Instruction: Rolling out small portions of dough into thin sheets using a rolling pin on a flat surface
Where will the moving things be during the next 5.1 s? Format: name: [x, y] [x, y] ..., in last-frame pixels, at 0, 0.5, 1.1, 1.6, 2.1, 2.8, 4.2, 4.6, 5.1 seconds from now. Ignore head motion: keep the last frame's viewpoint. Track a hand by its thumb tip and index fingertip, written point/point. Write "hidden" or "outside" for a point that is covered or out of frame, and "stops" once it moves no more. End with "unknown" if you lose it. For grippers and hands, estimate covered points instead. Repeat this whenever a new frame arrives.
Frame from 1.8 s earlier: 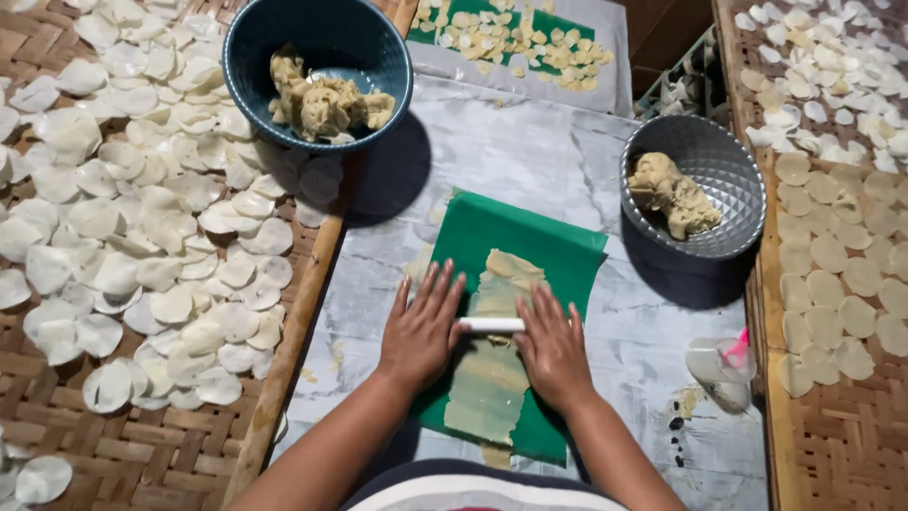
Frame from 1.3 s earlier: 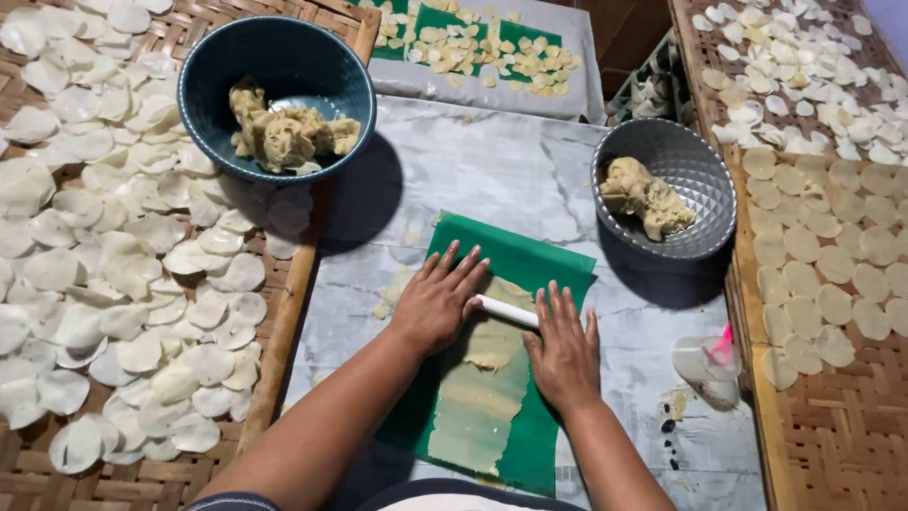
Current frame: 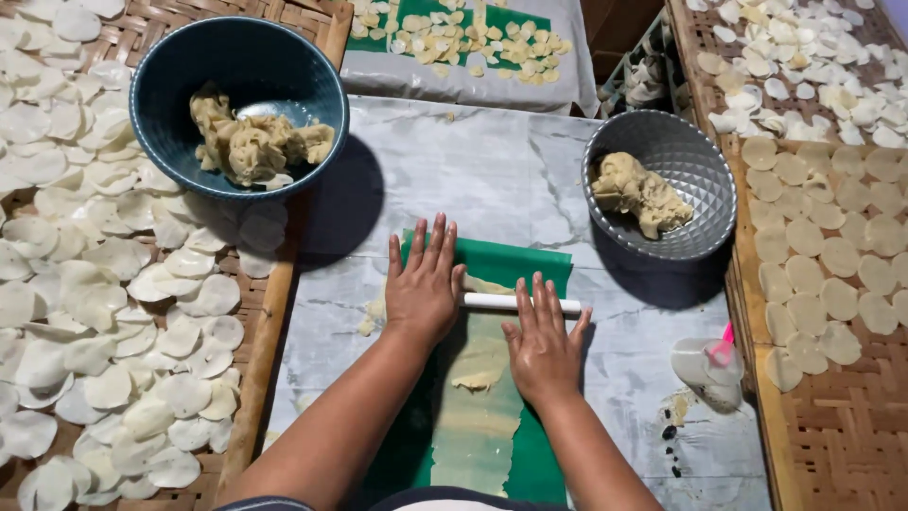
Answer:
white rolling pin: [506, 302] [480, 268] [446, 363] [477, 313] [482, 345] [466, 385] [478, 339] [493, 327] [487, 289]
left hand: [463, 268]/[453, 227] [459, 218]/[448, 178] [464, 372]/[466, 326] [522, 266]/[518, 222] [456, 352]/[460, 338] [443, 391]/[448, 349] [452, 320]/[443, 281] [459, 321]/[448, 274] [466, 242]/[457, 204]
right hand: [503, 324]/[520, 282] [512, 254]/[519, 227] [492, 414]/[512, 366] [540, 297]/[566, 268] [514, 365]/[513, 337] [484, 379]/[479, 339] [520, 323]/[529, 287] [494, 338]/[518, 298] [510, 260]/[524, 228]

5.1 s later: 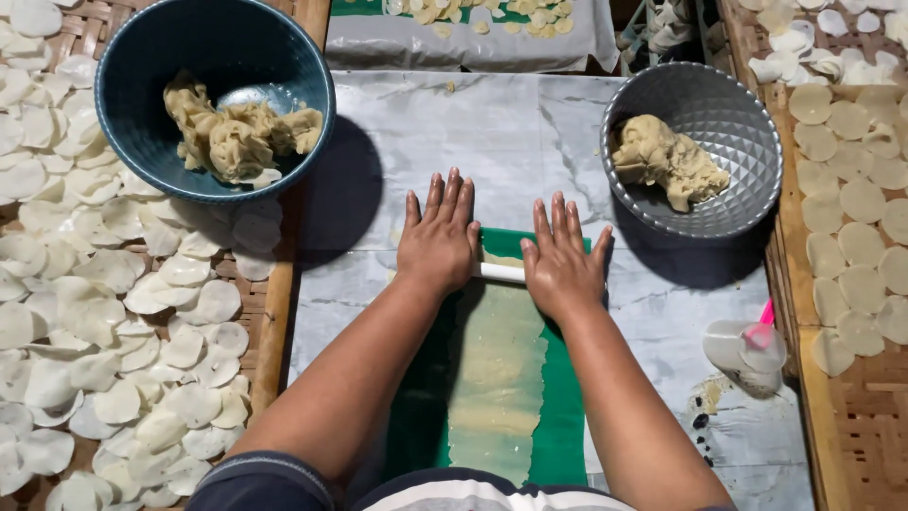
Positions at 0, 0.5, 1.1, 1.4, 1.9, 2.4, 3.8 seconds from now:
white rolling pin: [501, 271] [496, 275] [516, 249] [502, 236] [601, 312] [607, 308] [615, 312]
green plastic sheet: [488, 363] [488, 363] [488, 363] [488, 363] [486, 325] [485, 291] [479, 244]
long thin dough sheet: [497, 369] [497, 369] [497, 369] [497, 369] [491, 326] [495, 291] [485, 245]
flat triangular dough scrap: hidden hidden hidden hidden [507, 468] [507, 468] [537, 343]
left hand: [477, 223]/[466, 184] [473, 232]/[456, 191] [472, 219]/[457, 184] [448, 218]/[458, 204] [420, 214]/[415, 212] [449, 255]/[428, 207] [475, 393]/[502, 362]
right hand: [523, 240]/[538, 205] [513, 249]/[539, 210] [506, 223]/[532, 195] [529, 263]/[532, 233] [652, 369]/[651, 346] [636, 364]/[657, 336] [566, 346]/[558, 346]

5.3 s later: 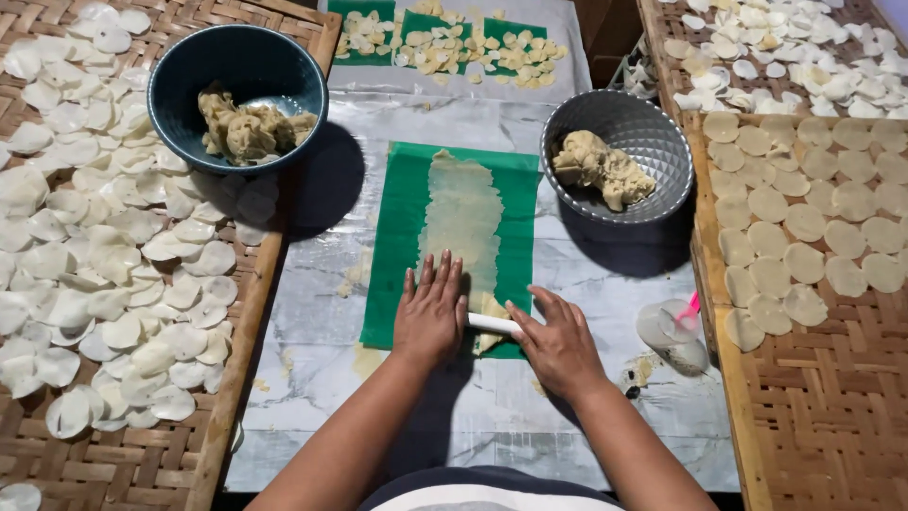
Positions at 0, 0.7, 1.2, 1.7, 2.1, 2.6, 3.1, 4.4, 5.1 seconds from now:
white rolling pin: [491, 324] [484, 326] [492, 329] [492, 295] [489, 304] [489, 311] [478, 352] [476, 332] [476, 340]
small dough lump: hidden hidden [591, 234] [583, 239] [498, 319] hidden hidden hidden hidden
left hand: [466, 301]/[459, 261] [460, 291]/[446, 249] [455, 301]/[447, 258] [464, 260]/[456, 227] [458, 274]/[451, 239] [455, 252]/[437, 213] [431, 341]/[420, 301] [449, 303]/[442, 266] [440, 318]/[436, 283]
right hand: [512, 331]/[506, 305] [517, 314]/[546, 277] [526, 347]/[523, 316] [505, 309]/[522, 269] [506, 311]/[530, 274] [535, 278]/[552, 256] [529, 374]/[531, 334] [514, 352]/[510, 327] [511, 350]/[527, 319]

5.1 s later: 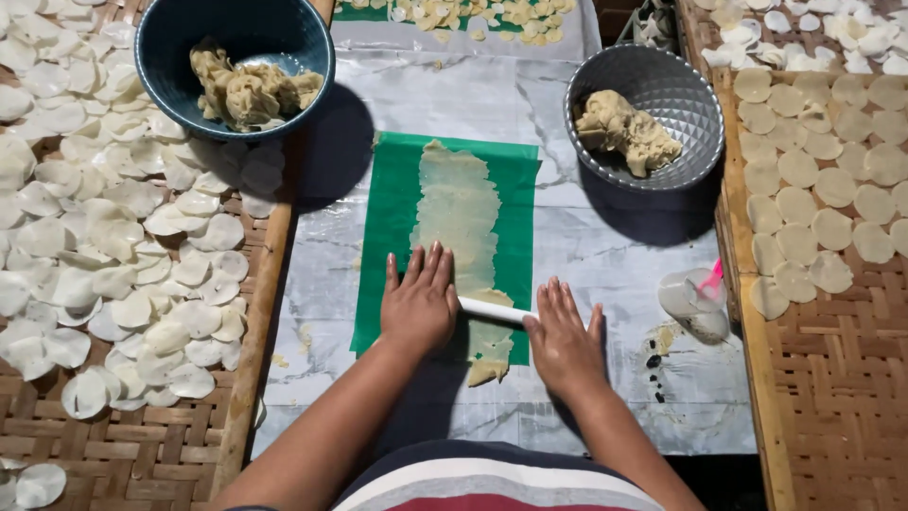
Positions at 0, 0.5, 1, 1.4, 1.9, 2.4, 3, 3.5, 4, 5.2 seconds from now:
white rolling pin: [491, 309] [502, 365] [497, 384] [475, 336] [476, 303] [485, 285] [483, 310] [490, 297] stops
left hand: [453, 289]/[448, 252] [449, 300]/[434, 257] [460, 317]/[442, 275] [458, 265]/[445, 226] [453, 302]/[445, 257] [460, 262]/[450, 222] [456, 302]/[449, 256] [465, 271]/[452, 227] [466, 335]/[466, 287] [464, 330]/[463, 284]
right hand: [526, 319]/[540, 288] [522, 330]/[543, 293] [527, 335]/[544, 298] [526, 275]/[547, 243] [518, 313]/[537, 274] [524, 275]/[547, 241] [520, 319]/[546, 280] [521, 285]/[550, 248] [635, 183]/[678, 164] [596, 209]/[595, 184]

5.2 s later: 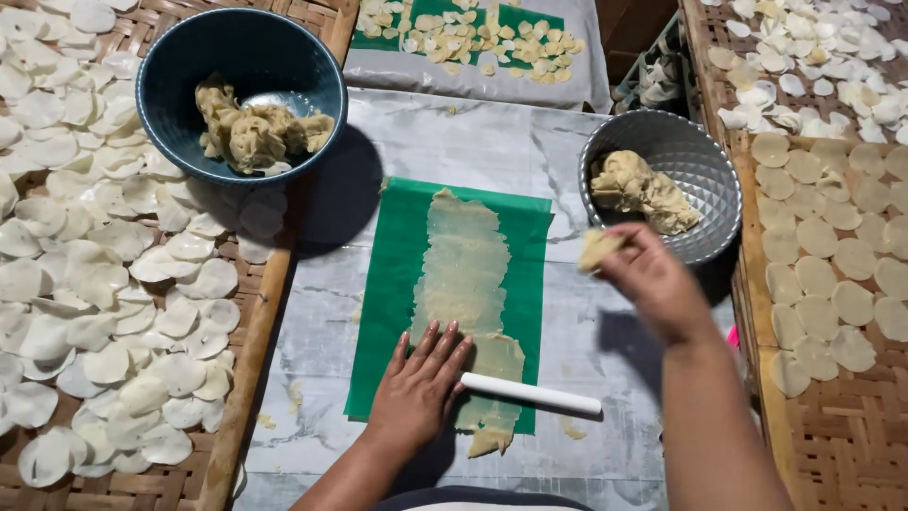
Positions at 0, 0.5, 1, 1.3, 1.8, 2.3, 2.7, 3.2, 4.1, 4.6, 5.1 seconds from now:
white rolling pin: [522, 392] [522, 392] [522, 392] [504, 385] [511, 332] [502, 344] [505, 364] [503, 379] [506, 326] [513, 332] [511, 308]
left hand: [465, 383]/[466, 335] [465, 366]/[461, 318] [555, 307]/[554, 264] [564, 312]/[547, 254] [490, 274]/[472, 234] [471, 290]/[466, 249] [475, 306]/[467, 271] [470, 310]/[461, 265] [481, 259]/[467, 217] [481, 279]/[470, 237] [489, 261]/[480, 219]
right hand: [607, 264]/[605, 236] [515, 327]/[513, 308] [558, 349]/[546, 339] [532, 402]/[530, 386] [536, 340]/[549, 305] [534, 326]/[564, 297] [534, 359]/[537, 337] [529, 357]/[558, 317] [541, 305]/[560, 288] [556, 319]/[563, 340] [555, 287]/[575, 257]

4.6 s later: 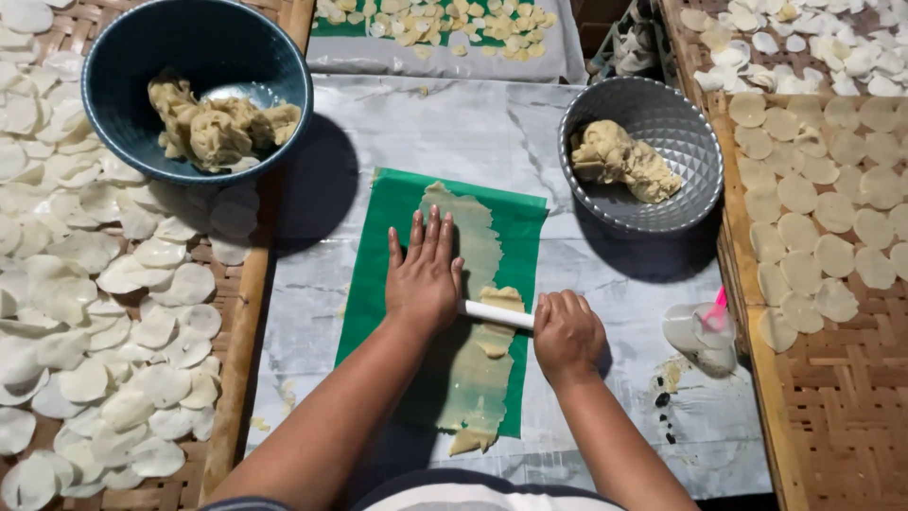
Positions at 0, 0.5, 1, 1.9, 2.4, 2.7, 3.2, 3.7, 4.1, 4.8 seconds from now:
white rolling pin: [491, 312] [490, 290] [490, 293] [483, 280] [483, 274] [484, 286] [478, 309] [481, 263] [478, 286] [496, 309]
left hand: [461, 261]/[448, 219] [469, 243]/[456, 201] [466, 246]/[452, 200] [452, 275]/[450, 239] [450, 252]/[437, 211] [446, 266]/[436, 231] [443, 317]/[433, 269] [445, 222]/[432, 181] [449, 259]/[431, 216] [466, 283]/[460, 241]
right hand: [540, 295]/[548, 316] [537, 263]/[554, 232] [528, 269]/[550, 240] [522, 298]/[516, 276] [512, 270]/[535, 232] [518, 296]/[536, 256] [522, 339]/[531, 293] [507, 238]/[527, 206] [507, 282]/[535, 240] [532, 305]/[552, 272]

